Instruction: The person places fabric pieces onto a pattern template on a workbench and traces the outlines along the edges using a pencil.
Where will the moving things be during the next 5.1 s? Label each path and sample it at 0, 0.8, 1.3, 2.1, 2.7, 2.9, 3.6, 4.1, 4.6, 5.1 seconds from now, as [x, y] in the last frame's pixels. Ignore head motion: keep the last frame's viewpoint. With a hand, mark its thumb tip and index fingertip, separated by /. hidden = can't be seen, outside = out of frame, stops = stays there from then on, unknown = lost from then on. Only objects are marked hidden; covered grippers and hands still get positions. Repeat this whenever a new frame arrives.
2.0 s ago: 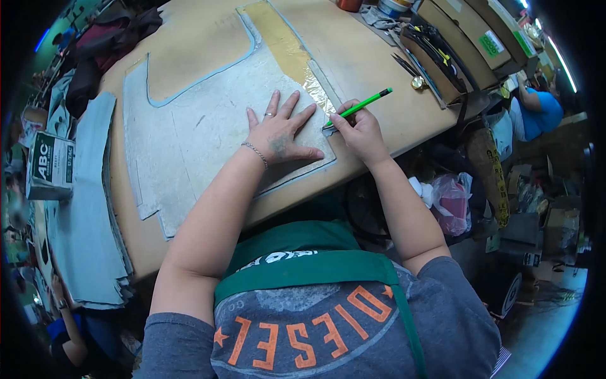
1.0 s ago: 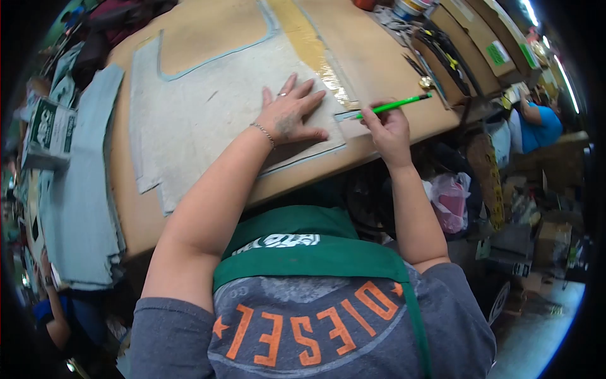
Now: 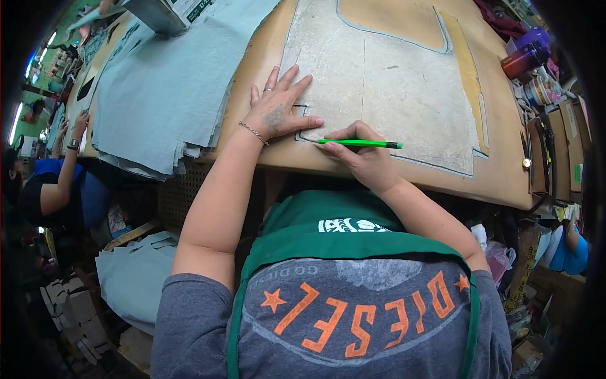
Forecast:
green pencil: [360, 143] [488, 171] [505, 180] [353, 134] [507, 182] [501, 169] [329, 82] [321, 100] [506, 113] [497, 116]
right hand: [329, 146]/[339, 143] [468, 167]/[474, 169] [490, 168]/[494, 171] [325, 137]/[335, 138] [492, 173]/[495, 175] [491, 159]/[486, 160] [303, 92]/[313, 95] [296, 117]/[307, 116] [500, 126]/[499, 125] [486, 123]/[486, 127]

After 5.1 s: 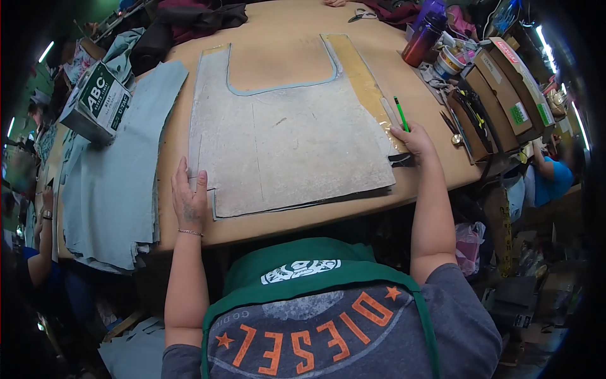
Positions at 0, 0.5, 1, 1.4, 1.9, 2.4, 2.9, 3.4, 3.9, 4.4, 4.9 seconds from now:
green pencil: [401, 115] [421, 125] [429, 120] [450, 114] [443, 131] [445, 132] [444, 132] [369, 105] [374, 101] [375, 100] [370, 105]
U-shaped cardboard pattern template: [292, 142] [313, 150] [310, 145] [334, 139] [358, 144] [354, 146] [356, 147] [343, 145] [406, 97] stops
light blue fabric piece: [286, 88] [286, 88] [286, 88] [286, 88] [286, 88] [244, 161] [257, 157] [151, 190] [79, 338] [125, 360] [125, 360]
left hand: [202, 172]/[183, 159] [214, 182]/[205, 168] [202, 184]/[195, 166] [208, 190]/[194, 167] [195, 167]/[185, 165] [218, 168]/[202, 169] [230, 140]/[229, 141] [58, 178]/[65, 167] outside outside [121, 252]/[104, 248]
right hand: [391, 128]/[394, 131] [412, 140]/[417, 136] [413, 140]/[417, 123] [437, 130]/[437, 117] [441, 139]/[448, 140] [441, 139]/[448, 142] [442, 139]/[449, 140] [369, 113]/[378, 111] [372, 109]/[383, 106] [373, 109]/[384, 105] [371, 113]/[378, 112]

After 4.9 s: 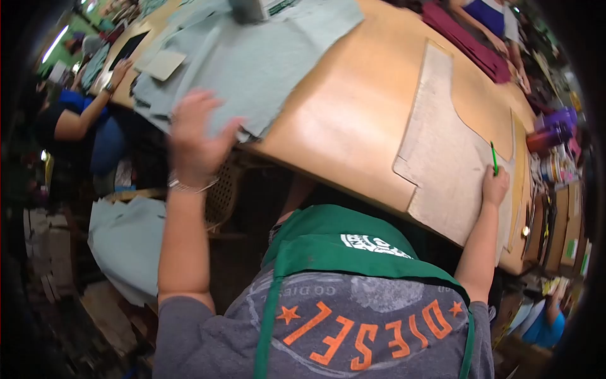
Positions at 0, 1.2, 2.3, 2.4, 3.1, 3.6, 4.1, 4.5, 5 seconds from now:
green pencil: [494, 158] [493, 157] [502, 198] [503, 198] [481, 151] [492, 143] [492, 142] [492, 141] [521, 218]
U-shaped cardboard pattern template: [453, 167] [453, 167] [453, 167] [453, 167] [453, 167] [453, 167] [453, 167] [453, 167] [514, 210]
light blue fabric piece: [232, 71] [167, 42] [422, 174] [421, 171] [438, 172] [430, 156] [433, 154] [429, 158] [446, 168]
left hand: [228, 122]/[212, 105] [122, 26]/[132, 22] [376, 66]/[354, 55] [382, 67]/[364, 47] [401, 137]/[400, 113] [398, 59]/[395, 58] [422, 46]/[420, 29] [399, 114]/[395, 83] [364, 127]/[359, 121]
right hand: [491, 165]/[496, 168] [491, 166]/[495, 168] [500, 204]/[505, 208] [499, 204]/[505, 207] [488, 160]/[494, 149] [494, 151]/[498, 149] [495, 151]/[498, 150] [494, 150]/[499, 149] [516, 224]/[519, 226]

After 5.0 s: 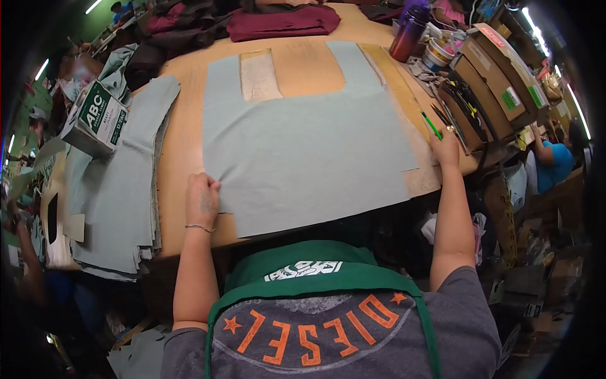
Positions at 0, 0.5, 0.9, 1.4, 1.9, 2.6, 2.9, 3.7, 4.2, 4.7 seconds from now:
green pencil: [432, 126] [427, 114] [446, 86] [508, 99] [502, 146] [499, 165] [523, 174] [563, 261] [565, 278] [561, 194]
U-shaped cardboard pattern template: [414, 128] [406, 129] [415, 111] [441, 51] [458, 81] [452, 88] [448, 78] [481, 120] [496, 135] [384, 132]
light blue fabric piece: [311, 156] [295, 164] [298, 165] [296, 167] [303, 170] [294, 165] [294, 167] [291, 166] [291, 155] [279, 95]
left hand: [215, 186]/[209, 185] [248, 187]/[228, 158] [255, 195]/[238, 161] [264, 193]/[247, 160] [336, 74]/[335, 67] [352, 133]/[345, 102] [342, 176]/[336, 139] [339, 232]/[346, 183] [345, 222]/[347, 177] [197, 69]/[225, 68]
right hand: [431, 135]/[436, 134] [422, 123]/[431, 124] [435, 98]/[433, 89] [490, 82]/[496, 82] [487, 122]/[493, 123] [478, 141]/[493, 135] [500, 147]/[509, 144] [557, 232]/[557, 227] [561, 253]/[560, 246] [541, 191]/[535, 175]

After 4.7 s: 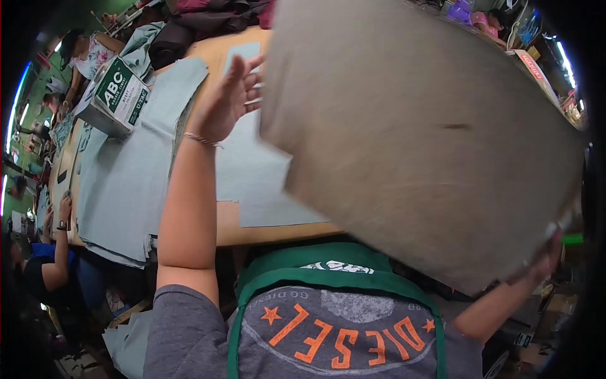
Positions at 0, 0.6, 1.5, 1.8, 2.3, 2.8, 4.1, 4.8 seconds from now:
green pencil: [571, 240] [414, 120] [407, 123] [408, 122] [411, 122] [438, 189] [418, 132] [419, 133]
U-shaped cardboard pattern template: [417, 147] [316, 147] [314, 147] [312, 147] [312, 149] [304, 154] [314, 140] [315, 142]
left hand: [237, 58]/[265, 59] [227, 123]/[220, 113] [236, 131]/[215, 115] [236, 130]/[215, 119] [232, 135]/[212, 126] [254, 227]/[245, 199] [217, 139]/[212, 133] [225, 141]/[213, 137]
right hand: [554, 232]/[552, 215] [407, 128]/[417, 123] [405, 125]/[417, 118] [405, 125]/[416, 118] [409, 125]/[419, 119] [424, 200]/[430, 185] [417, 146]/[425, 138] [416, 146]/[425, 137]

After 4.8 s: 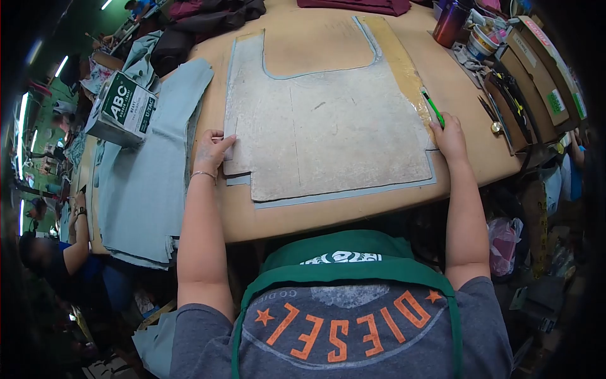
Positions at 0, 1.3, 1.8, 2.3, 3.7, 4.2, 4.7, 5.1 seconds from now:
U-shaped cardboard pattern template: [327, 128] [326, 132] [326, 129] [326, 129] [327, 133] [338, 133] stops

